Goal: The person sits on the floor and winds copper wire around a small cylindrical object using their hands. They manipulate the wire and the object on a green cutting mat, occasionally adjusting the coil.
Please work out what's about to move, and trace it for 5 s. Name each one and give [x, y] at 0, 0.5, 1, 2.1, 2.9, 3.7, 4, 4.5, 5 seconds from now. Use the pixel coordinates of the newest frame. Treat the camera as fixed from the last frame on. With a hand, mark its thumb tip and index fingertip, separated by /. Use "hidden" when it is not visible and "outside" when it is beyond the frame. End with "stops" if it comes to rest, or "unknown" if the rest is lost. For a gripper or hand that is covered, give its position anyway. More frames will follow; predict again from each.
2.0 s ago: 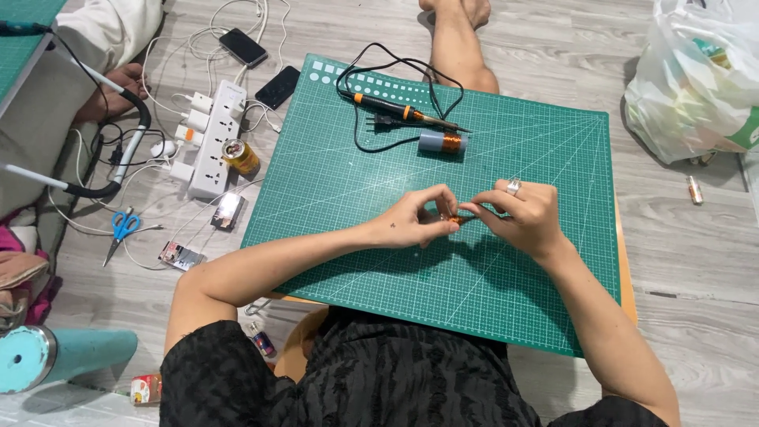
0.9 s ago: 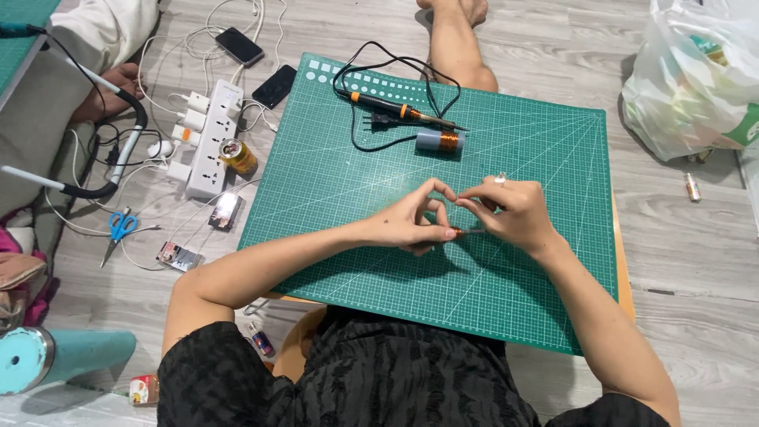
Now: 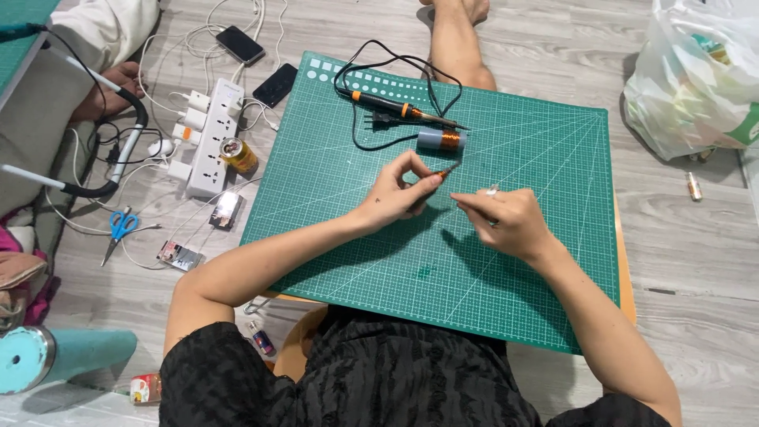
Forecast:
small screwdriver wound with copper wire: [436, 178] [451, 220] [453, 228] [452, 218] [448, 207] [451, 221] [449, 235] [447, 212] [437, 178]
left hand: [434, 176]/[429, 175] [449, 216]/[449, 195] [452, 230]/[453, 220] [448, 219]/[449, 204] [447, 209]/[445, 201] [446, 218]/[450, 200] [445, 234]/[451, 215] [447, 215]/[449, 208] [433, 177]/[435, 173]
right hand: [467, 196]/[455, 200] [463, 205]/[452, 200] [466, 196]/[466, 196] [457, 206]/[456, 204] [465, 198]/[473, 201] [461, 205]/[464, 205] [454, 212]/[471, 212] [462, 210]/[469, 211] [455, 209]/[441, 199]

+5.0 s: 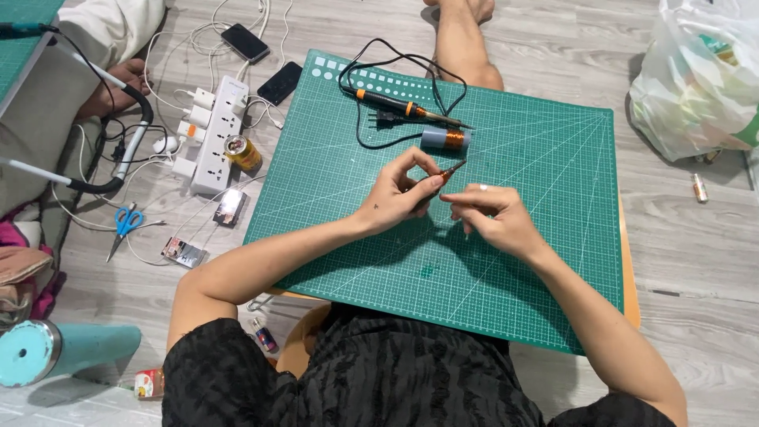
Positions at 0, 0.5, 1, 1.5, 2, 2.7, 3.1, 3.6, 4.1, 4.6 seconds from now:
small screwdriver wound with copper wire: [440, 178] [452, 223] [443, 224] [448, 216] [435, 222] [444, 204] [441, 191] [433, 181] stops
left hand: [436, 178]/[438, 173] [450, 226]/[452, 211] [454, 237]/[440, 220] [452, 228]/[444, 220] [450, 200]/[448, 218] [452, 225]/[453, 187] [447, 198]/[451, 180] [438, 179]/[445, 181] [436, 177]/[442, 185] [440, 183]/[440, 192]
right hand: [457, 209]/[444, 200] [461, 213]/[462, 210] [459, 212]/[459, 200] [460, 215]/[450, 206] [456, 220]/[448, 204] [456, 209]/[450, 196] [461, 198]/[454, 191] [455, 209]/[444, 198] [454, 207]/[447, 198] [454, 207]/[450, 203]

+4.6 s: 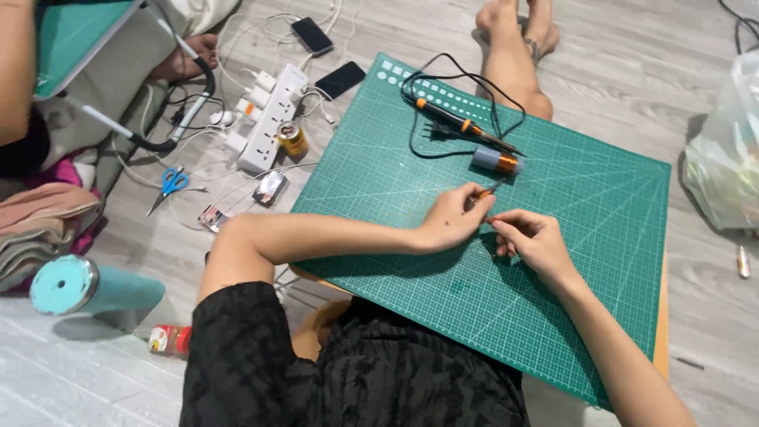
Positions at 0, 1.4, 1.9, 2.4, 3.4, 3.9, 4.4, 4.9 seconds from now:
small screwdriver wound with copper wire: [483, 197] [472, 194] [460, 202] [460, 201] [455, 203] [455, 202] [454, 199] [459, 204]
left hand: [489, 198]/[485, 207] [481, 186]/[486, 201] [467, 170]/[473, 183] [466, 169]/[474, 182] [461, 163]/[468, 176] [460, 163]/[466, 175] [453, 159]/[459, 170] [468, 167]/[472, 177]
right hand: [497, 225]/[493, 220] [517, 216]/[514, 232] [486, 238]/[485, 239] [509, 232]/[503, 232] [478, 234]/[478, 224] [473, 236]/[472, 237] [448, 256]/[445, 258] [538, 218]/[536, 220]

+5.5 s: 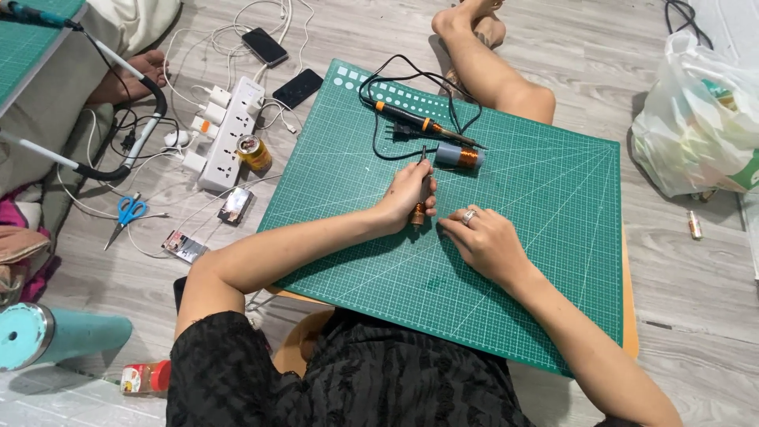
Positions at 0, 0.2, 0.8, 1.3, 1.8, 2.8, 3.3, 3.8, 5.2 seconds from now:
right hand: [448, 227]/[446, 223] [442, 229]/[442, 230] [431, 258]/[412, 258] [507, 206]/[482, 203] [482, 232]/[453, 211] [502, 211]/[475, 205] [523, 217]/[501, 215] [520, 212]/[503, 208] [428, 243]/[426, 239]

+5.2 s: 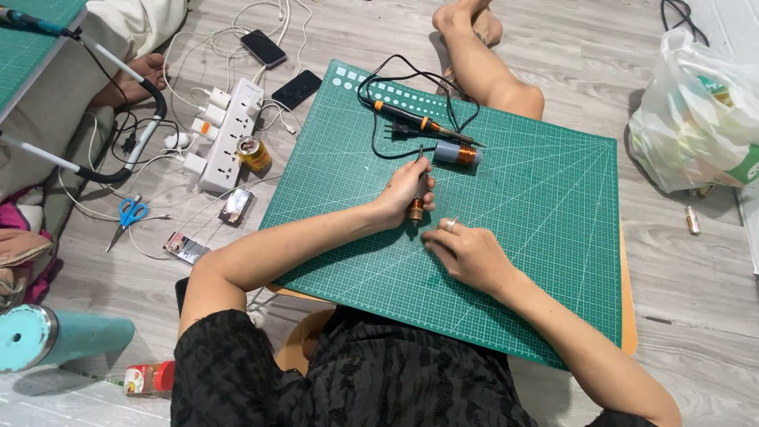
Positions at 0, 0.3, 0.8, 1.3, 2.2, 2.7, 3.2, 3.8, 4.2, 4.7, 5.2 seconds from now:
small screwdriver wound with copper wire: [419, 196] [418, 195] [418, 197] [422, 199] [417, 197] [418, 198] [422, 200] [425, 190] [447, 224] [438, 245] [438, 243]
left hand: [422, 157]/[428, 168] [421, 156]/[426, 167] [423, 158]/[428, 168] [428, 161]/[433, 170] [419, 155]/[425, 164] [427, 161]/[432, 171] [432, 164]/[437, 175] [434, 160]/[437, 174] [453, 232]/[452, 225] [439, 254]/[441, 245] [430, 253]/[448, 239]
right hand: [428, 242]/[425, 238] [422, 263]/[407, 257] [505, 210]/[482, 205] [455, 222]/[446, 221] [480, 228]/[466, 238] [572, 207]/[569, 202] [574, 209]/[581, 174] [568, 199]/[578, 184] [651, 159]/[634, 157] [598, 198]/[595, 207] [583, 206]/[589, 201]

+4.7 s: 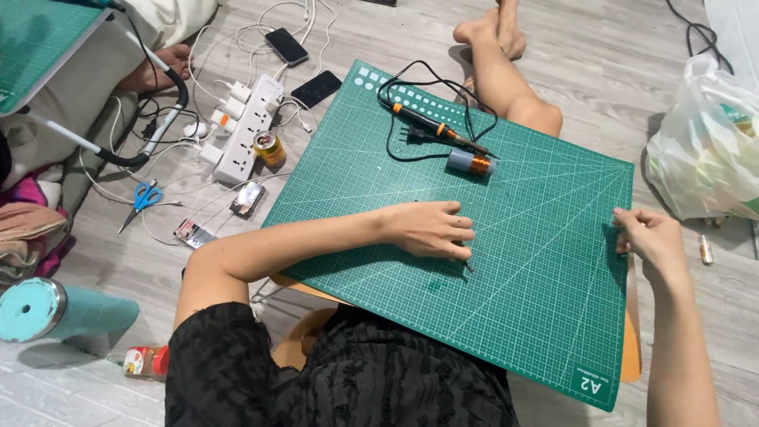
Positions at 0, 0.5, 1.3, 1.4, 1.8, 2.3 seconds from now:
small screwdriver wound with copper wire: [454, 247] [454, 244] [459, 244] [461, 243] [466, 243] [472, 244]
left hand: [454, 255]/[457, 247] [445, 253]/[465, 241] [450, 248]/[469, 240] [453, 248]/[470, 239] [459, 249]/[475, 237] [457, 247]/[482, 239]
right hand: [621, 213]/[617, 222] [605, 220]/[612, 215] [585, 209]/[590, 199] [584, 207]/[589, 198] [584, 204]/[587, 194] [628, 233]/[635, 203]

